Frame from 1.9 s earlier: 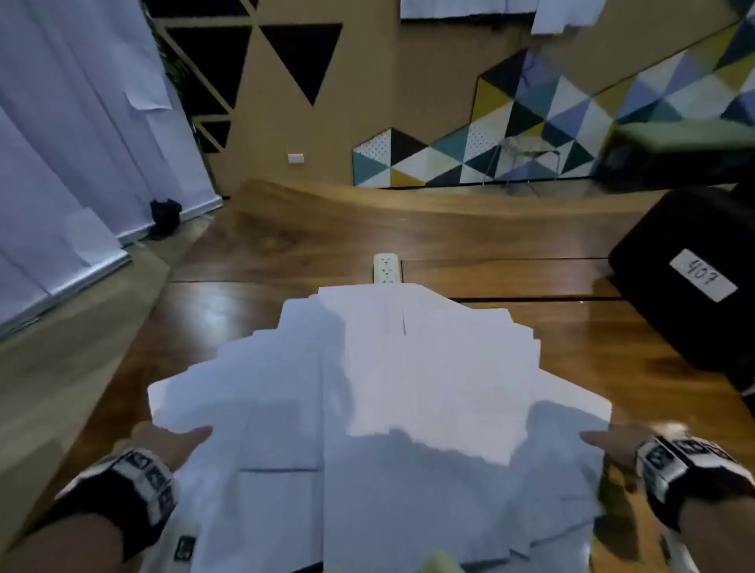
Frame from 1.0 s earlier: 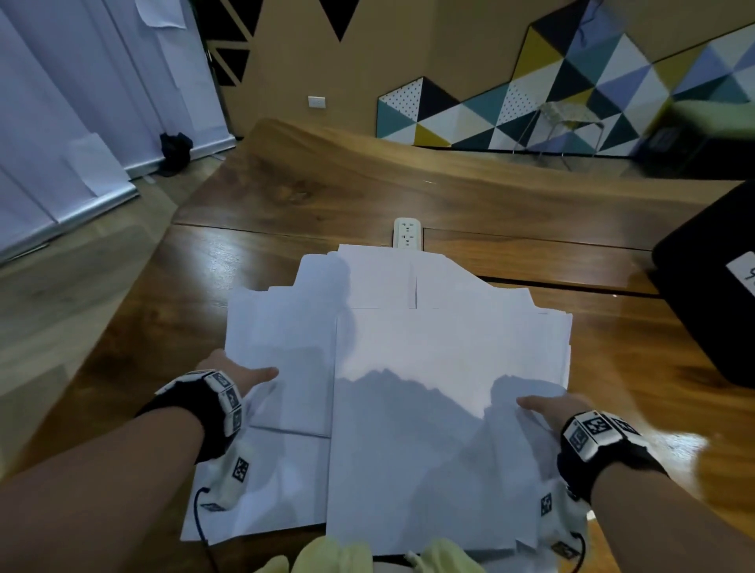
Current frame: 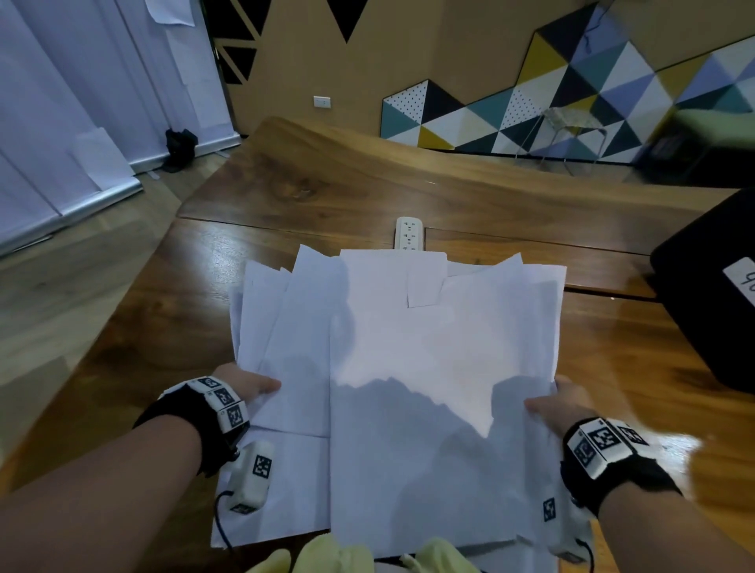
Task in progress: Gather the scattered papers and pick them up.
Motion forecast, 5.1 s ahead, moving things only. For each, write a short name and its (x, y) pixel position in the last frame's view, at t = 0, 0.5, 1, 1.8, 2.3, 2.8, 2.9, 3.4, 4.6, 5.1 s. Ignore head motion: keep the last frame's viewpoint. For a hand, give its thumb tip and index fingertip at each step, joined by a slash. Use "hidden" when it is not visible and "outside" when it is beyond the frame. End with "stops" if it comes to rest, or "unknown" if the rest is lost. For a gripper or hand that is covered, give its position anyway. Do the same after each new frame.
stack of white paper sheets: (395, 396) (458, 362) (453, 337) (389, 380) (391, 381) (390, 385) (392, 384) (395, 387) (419, 219) (473, 138)
left hand: (277, 388)/(248, 386) (276, 394)/(250, 397) (278, 399)/(263, 399) (307, 400)/(299, 393) (303, 395)/(298, 388) (309, 393)/(307, 385) (312, 392)/(306, 385) (332, 389)/(322, 384) (318, 303)/(313, 276) (354, 268)/(354, 258)
right hand: (530, 407)/(540, 390) (676, 329)/(676, 321) (592, 313)/(606, 302) (443, 381)/(453, 376) (516, 397)/(522, 404) (500, 389)/(500, 387) (496, 381)/(491, 380) (492, 380)/(491, 384) (501, 314)/(516, 322) (482, 257)/(494, 248)

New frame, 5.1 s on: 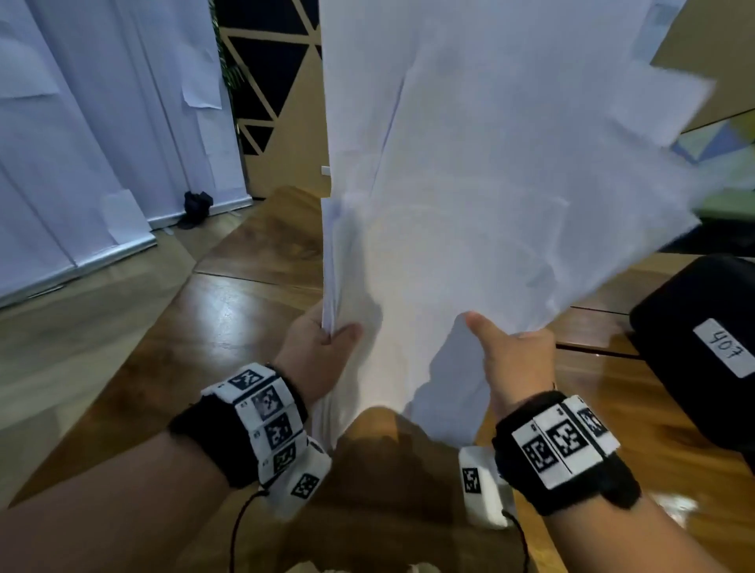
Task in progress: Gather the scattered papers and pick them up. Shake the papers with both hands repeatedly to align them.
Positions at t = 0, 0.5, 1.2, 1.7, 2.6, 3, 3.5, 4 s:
stack of white paper sheets: (454, 219) (437, 311) (423, 333) (424, 335) (433, 349) (458, 337) (427, 347) (413, 390)
left hand: (355, 322)/(356, 313) (380, 329)/(371, 297) (383, 281)/(355, 211) (377, 263)/(363, 227) (419, 300)/(417, 298) (297, 347)/(293, 338) (301, 338)/(308, 333) (292, 380)/(303, 376)
right hand: (466, 314)/(476, 306) (494, 311)/(507, 287) (534, 248)/(534, 219) (485, 310)/(494, 280) (447, 298)/(455, 266) (543, 298)/(548, 285) (507, 374)/(517, 361) (493, 401)/(509, 387)

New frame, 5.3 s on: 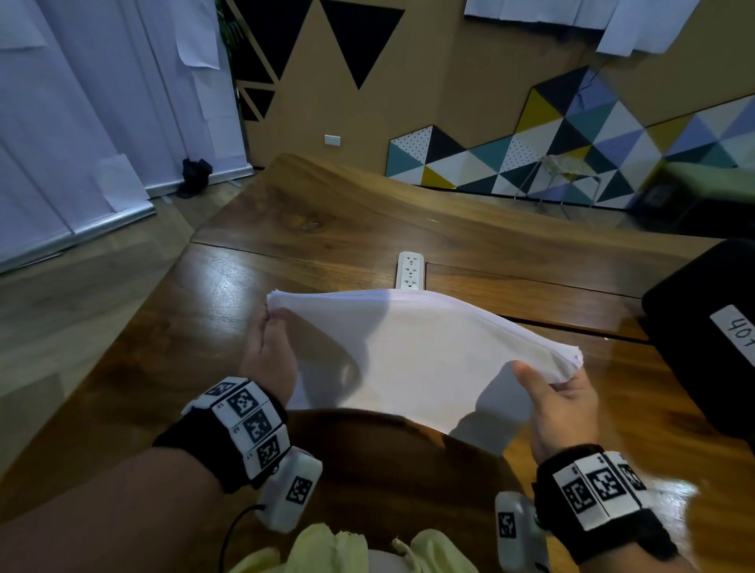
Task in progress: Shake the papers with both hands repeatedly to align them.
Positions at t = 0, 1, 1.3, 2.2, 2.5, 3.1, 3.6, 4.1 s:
stack of white paper sheets: (413, 360) (404, 371) (406, 376) (416, 331) (413, 329) (414, 329) (424, 350) (424, 347)
left hand: (273, 305)/(289, 290) (299, 296)/(275, 291) (404, 328)/(401, 290) (349, 319)/(364, 291) (356, 245)/(329, 207) (378, 263)/(351, 257) (381, 290)/(360, 262) (371, 276)/(349, 235)
right hand: (523, 374)/(528, 340) (493, 366)/(512, 349) (464, 338)/(466, 319) (488, 290)/(527, 279) (552, 223)/(507, 245) (479, 291)/(501, 263) (537, 291)/(564, 250) (541, 286)/(537, 249)

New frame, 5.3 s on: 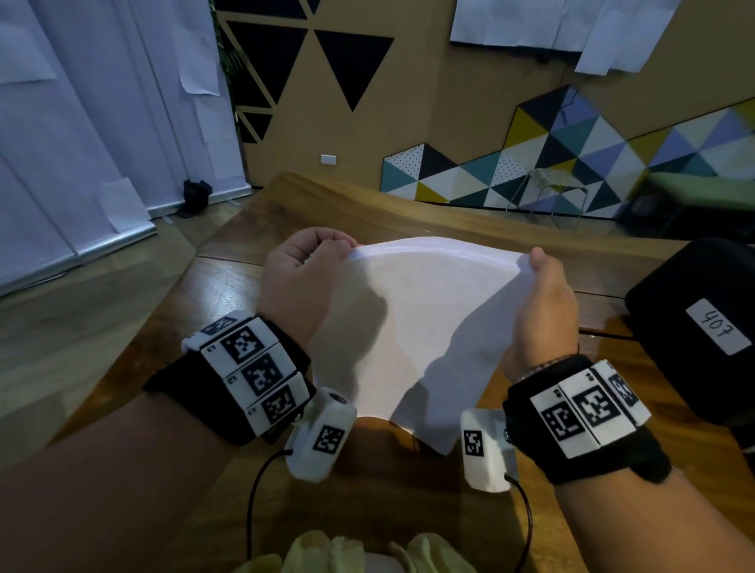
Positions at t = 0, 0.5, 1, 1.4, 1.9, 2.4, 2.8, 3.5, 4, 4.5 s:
stack of white paper sheets: (415, 331) (417, 337) (412, 353) (428, 335) (432, 299) (411, 359) (409, 356) (410, 353) (408, 350) (420, 322)
left hand: (342, 242)/(357, 249) (360, 232)/(365, 255) (387, 241)/(352, 272) (402, 330)/(387, 321) (291, 287)/(296, 280) (304, 330)/(310, 324) (298, 294)/(303, 299) (293, 290)/(308, 301) (413, 308)/(409, 283) (367, 255)/(358, 276)
right hand: (533, 245)/(511, 248) (531, 242)/(509, 253) (484, 236)/(523, 200) (465, 270)/(476, 286) (549, 311)/(541, 315) (509, 360)/(511, 350) (546, 322)/(525, 338) (498, 353)/(510, 338) (480, 320)/(485, 317) (528, 334)/(526, 325)

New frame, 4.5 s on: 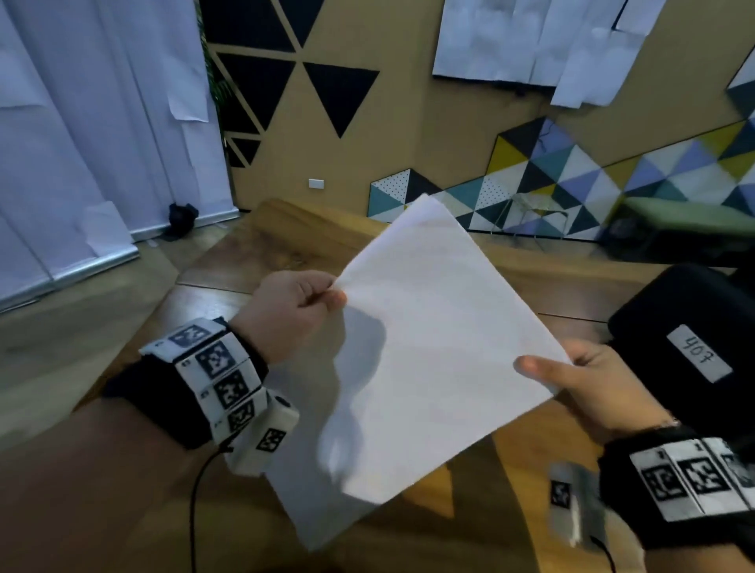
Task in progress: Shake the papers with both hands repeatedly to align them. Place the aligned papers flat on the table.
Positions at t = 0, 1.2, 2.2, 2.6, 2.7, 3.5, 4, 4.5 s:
stack of white paper sheets: (401, 360) (397, 372) (375, 398) (352, 433) (359, 431) (360, 436) (361, 431) (361, 427)
left hand: (347, 291)/(338, 312) (318, 372)/(315, 361) (309, 342)/(304, 360) (282, 432)/(289, 442) (280, 442)/(289, 451) (282, 447)/(277, 459) (282, 428)/(290, 429) (275, 448)/(283, 451)
right hand: (512, 374)/(510, 361) (472, 359)/(490, 342) (443, 457)/(450, 473) (415, 475)/(413, 487) (416, 477)/(408, 485) (423, 466)/(434, 470) (433, 451)/(422, 455) (429, 462)/(424, 466)

